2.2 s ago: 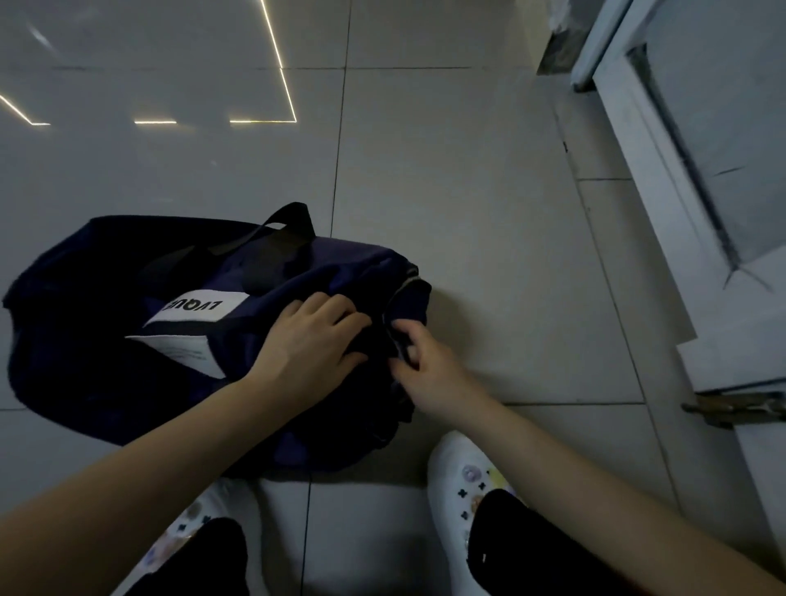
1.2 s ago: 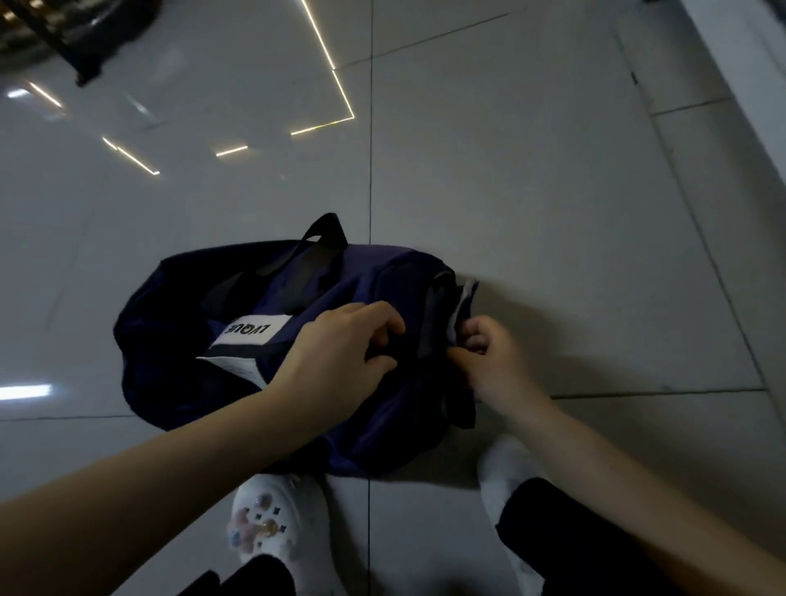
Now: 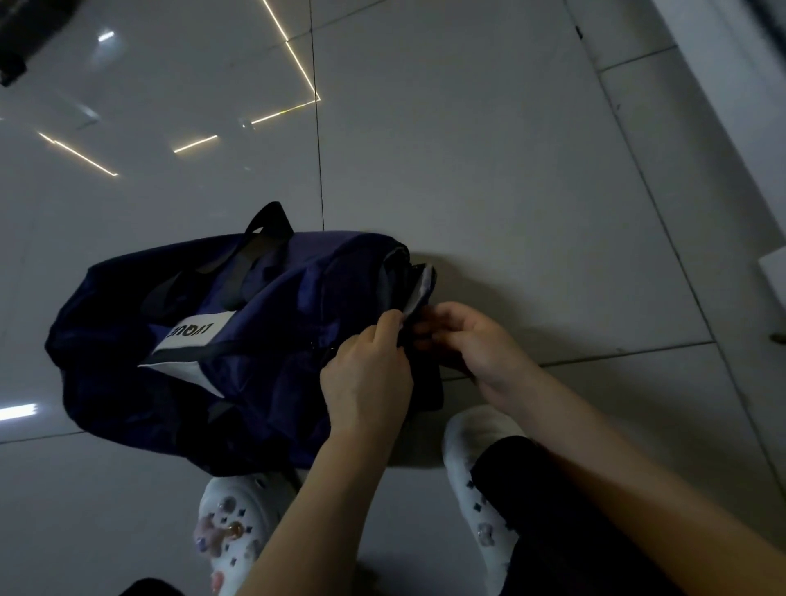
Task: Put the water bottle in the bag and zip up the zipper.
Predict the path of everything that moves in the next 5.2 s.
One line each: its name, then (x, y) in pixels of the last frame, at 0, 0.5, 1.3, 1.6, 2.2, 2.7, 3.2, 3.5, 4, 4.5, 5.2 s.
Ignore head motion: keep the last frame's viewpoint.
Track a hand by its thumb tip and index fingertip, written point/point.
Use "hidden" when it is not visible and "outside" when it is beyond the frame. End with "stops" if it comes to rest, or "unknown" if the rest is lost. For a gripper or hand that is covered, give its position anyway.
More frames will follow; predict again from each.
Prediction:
navy blue duffel bag: (243, 348) (246, 352) (245, 357) (243, 357) (256, 347) (259, 351) (268, 339) (269, 341) (273, 334) (267, 336) (282, 322)
left hand: (394, 352)/(397, 322) (339, 390)/(345, 377) (341, 389)/(322, 336) (333, 391)/(332, 322) (327, 357)/(318, 292) (337, 375)/(327, 310) (370, 358)/(361, 293) (379, 362)/(374, 297) (397, 350)/(389, 286) (378, 279)/(358, 244) (441, 222)/(475, 219)
right hand: (431, 334)/(415, 318) (413, 294)/(395, 279) (424, 287)/(420, 298) (422, 287)/(420, 299) (441, 264)/(438, 280) (452, 282)/(447, 295) (463, 262)/(455, 274) (460, 268)/(456, 280) (462, 255)/(459, 272) (459, 244)/(456, 260) (470, 206)/(463, 216)

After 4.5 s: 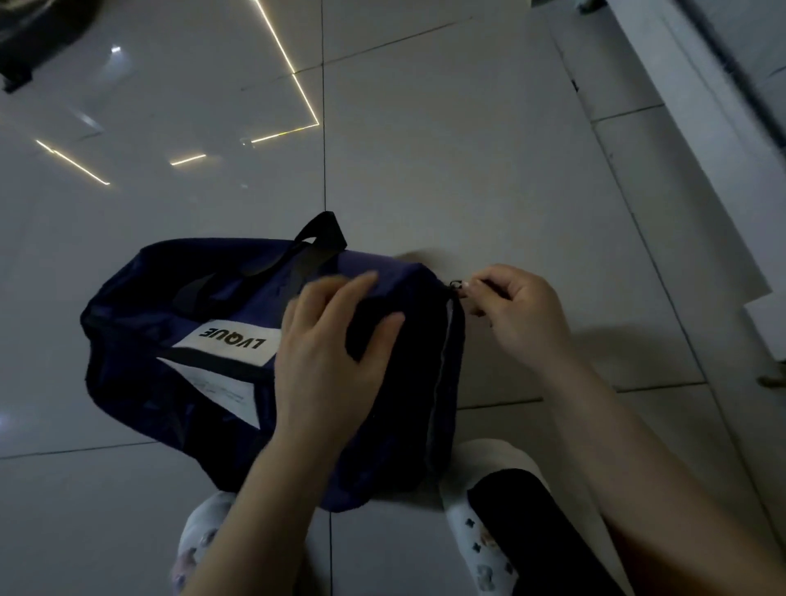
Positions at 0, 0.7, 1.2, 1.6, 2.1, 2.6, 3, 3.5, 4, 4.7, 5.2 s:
navy blue duffel bag: (270, 362) (288, 349) (288, 333) (281, 321) (277, 317) (275, 313) (270, 320) (269, 330) (289, 325) (324, 312) (334, 306)
left hand: (390, 311)/(369, 274) (451, 257)/(483, 256) (449, 225)/(474, 231) (427, 243)/(435, 246) (422, 278)/(430, 278) (434, 274)/(432, 281) (422, 290)/(427, 294) (333, 338)/(348, 293) (170, 280)/(145, 252) (197, 263)/(168, 253) (189, 293)/(202, 322)
right hand: (465, 278)/(464, 294) (481, 244)/(474, 252) (488, 275)/(483, 281) (473, 305)/(468, 316) (464, 316)/(455, 321) (470, 323)/(479, 320) (471, 364)/(484, 363) (423, 219)/(451, 196) (432, 249)/(416, 211) (442, 288)/(471, 259) (452, 397)/(467, 401)

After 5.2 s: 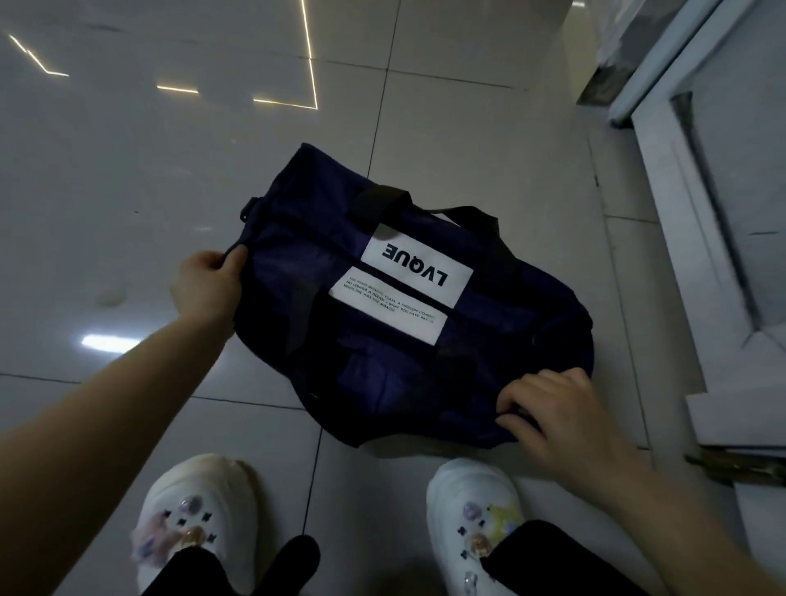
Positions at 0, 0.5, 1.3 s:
navy blue duffel bag: (403, 305) (491, 291) (586, 260)
left hand: (241, 245)/(242, 278) (382, 191)/(360, 183) (575, 262)/(499, 218)
right hand: (500, 415)/(505, 422) (509, 421)/(524, 429) (657, 333)/(669, 334)

